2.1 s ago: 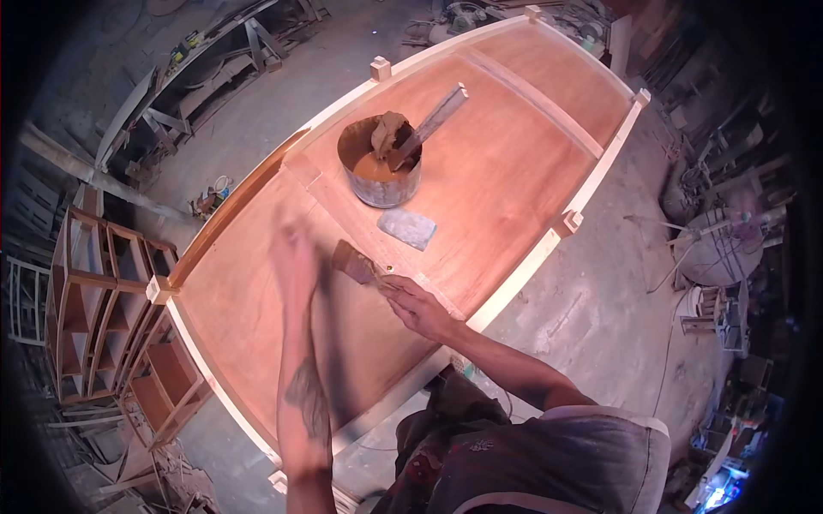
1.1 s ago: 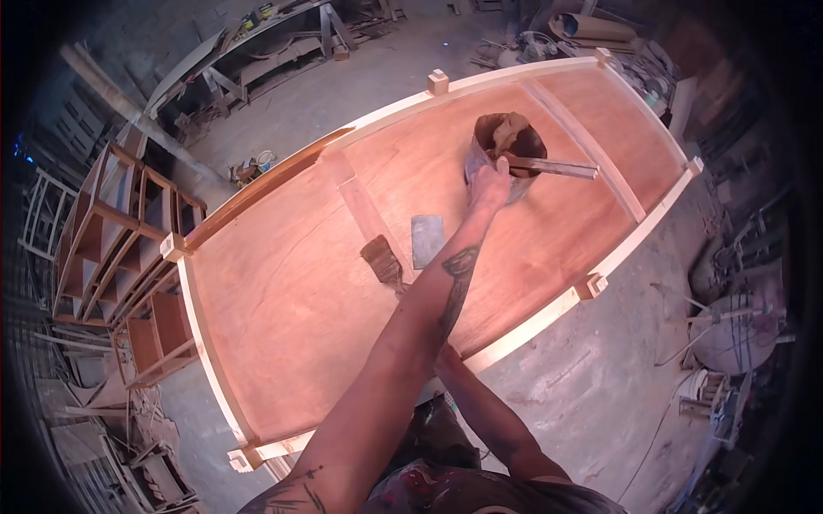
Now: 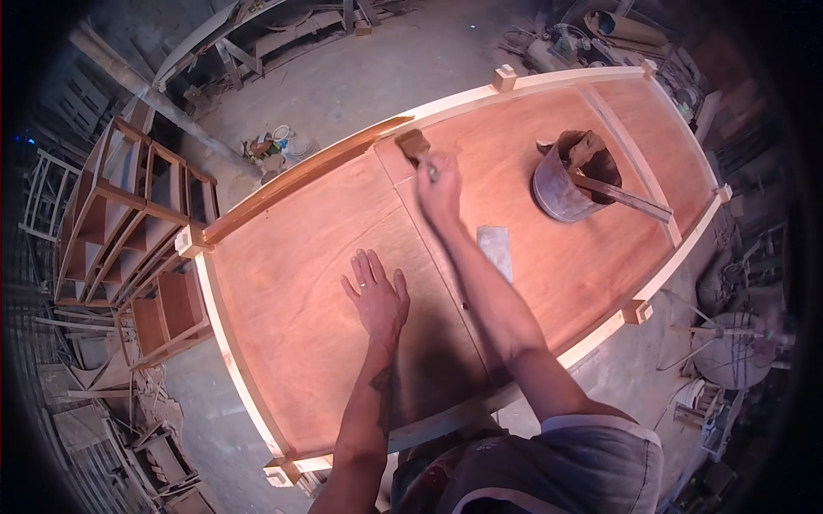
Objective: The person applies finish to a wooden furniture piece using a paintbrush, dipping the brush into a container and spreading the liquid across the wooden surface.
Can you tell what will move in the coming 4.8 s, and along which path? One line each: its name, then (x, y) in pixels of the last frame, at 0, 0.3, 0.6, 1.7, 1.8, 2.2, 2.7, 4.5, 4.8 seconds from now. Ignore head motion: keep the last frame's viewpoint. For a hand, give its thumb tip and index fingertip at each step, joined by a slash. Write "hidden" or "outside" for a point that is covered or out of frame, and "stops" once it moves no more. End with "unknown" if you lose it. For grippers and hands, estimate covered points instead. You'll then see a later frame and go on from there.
paintbrush: (418, 154) (376, 160) (369, 163) hidden hidden (402, 149) (399, 142) (493, 103) (502, 97)
left hand: (401, 272)/(372, 252) (406, 281)/(380, 261) (389, 288)/(359, 280) unknown
right hand: (417, 167)/(415, 159) (352, 196)/(349, 185) (341, 193)/(340, 185) unknown

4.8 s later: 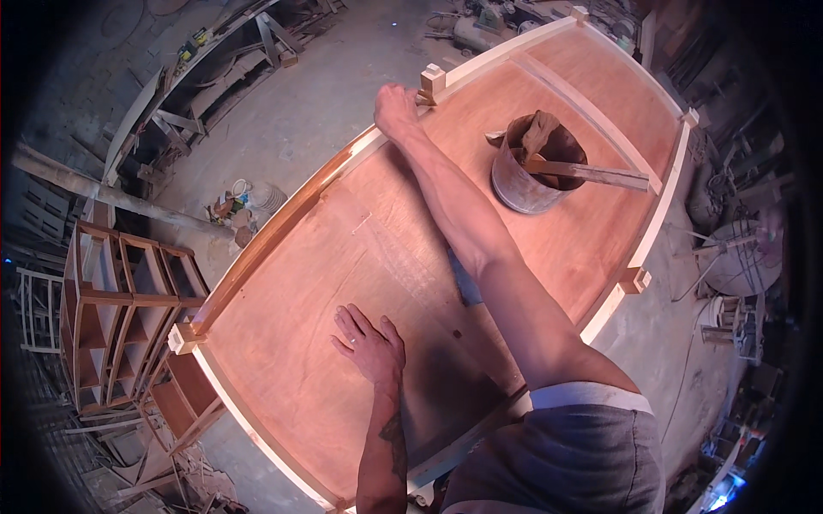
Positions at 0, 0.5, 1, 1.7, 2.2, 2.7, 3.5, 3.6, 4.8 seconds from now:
paintbrush: (419, 99) (418, 95) (402, 109) (343, 152) (367, 140) (395, 114) (324, 164) (362, 134) (402, 124)
right hand: (386, 106)/(383, 109) (382, 98)/(381, 102) (367, 111)/(367, 113) (322, 193)/(318, 189) (373, 159)/(368, 158) (392, 135)/(383, 131) (334, 180)/(325, 177) (372, 146)/(362, 141) (411, 138)/(403, 132)

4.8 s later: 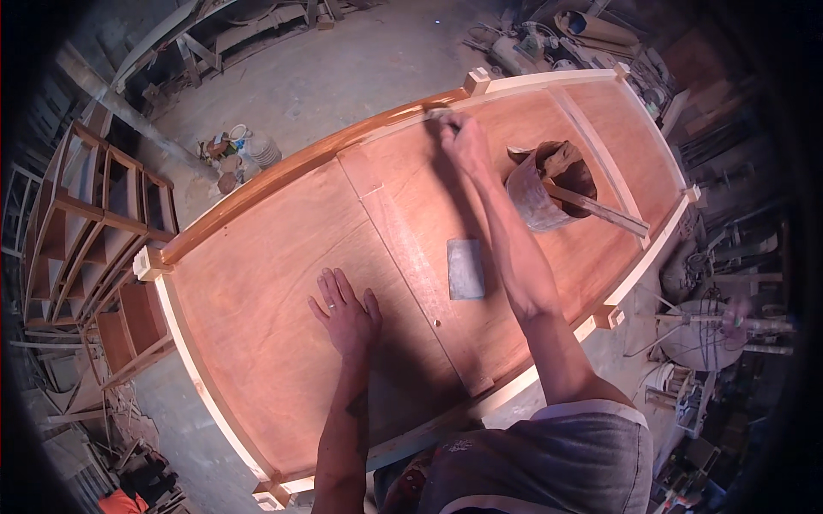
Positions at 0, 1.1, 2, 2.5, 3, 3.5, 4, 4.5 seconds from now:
paintbrush: (440, 116) (444, 105) (438, 106) (393, 110) (256, 175) (178, 222) (184, 220) (176, 214)
right hand: (445, 131)/(438, 123) (430, 123)/(425, 120) (396, 102)/(395, 105) (353, 150)/(348, 148) (271, 191)/(255, 187) (198, 234)/(193, 234) (205, 233)/(192, 232) (188, 206)/(185, 202)

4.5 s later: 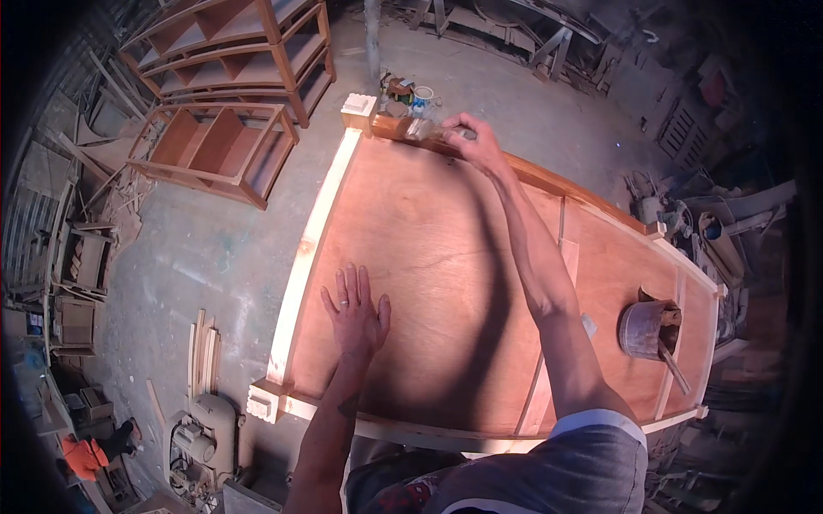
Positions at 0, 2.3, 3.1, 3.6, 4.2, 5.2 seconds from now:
paintbrush: (427, 130) (384, 111) (390, 116) (526, 178) (556, 220) (653, 332)
right hand: (446, 136)/(442, 130) (392, 104)/(394, 107) (411, 113)/(410, 113) (536, 183)/(533, 178) (553, 239)/(557, 229) (650, 332)/(644, 339)

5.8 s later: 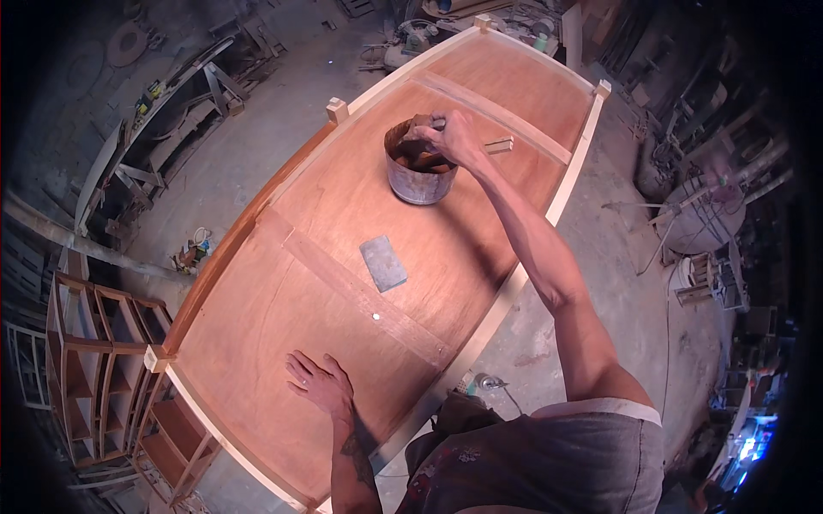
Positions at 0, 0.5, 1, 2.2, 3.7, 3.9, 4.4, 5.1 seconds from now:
paintbrush: (419, 130) (416, 148) (437, 149) (222, 293) (245, 240) (247, 226) (243, 233) (227, 253)
right hand: (423, 129)/(431, 136) (432, 151)/(424, 145) (456, 150)/(459, 149) (246, 296)/(241, 288) (258, 244)/(263, 235) (253, 238)/(255, 228) (248, 239)/(249, 230) unknown

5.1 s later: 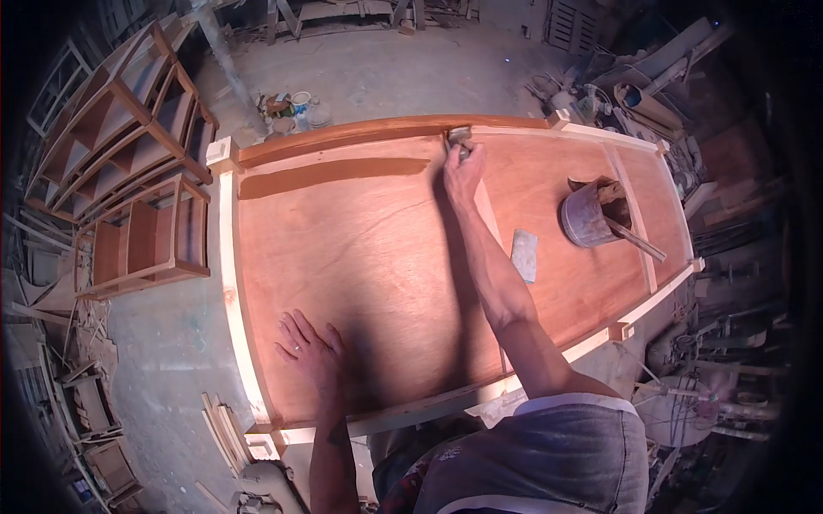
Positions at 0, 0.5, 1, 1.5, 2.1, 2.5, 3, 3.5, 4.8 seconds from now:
paintbrush: (409, 152) (390, 153) (270, 171) (246, 189) (249, 183) (232, 172) (249, 177) (249, 171) (252, 265)

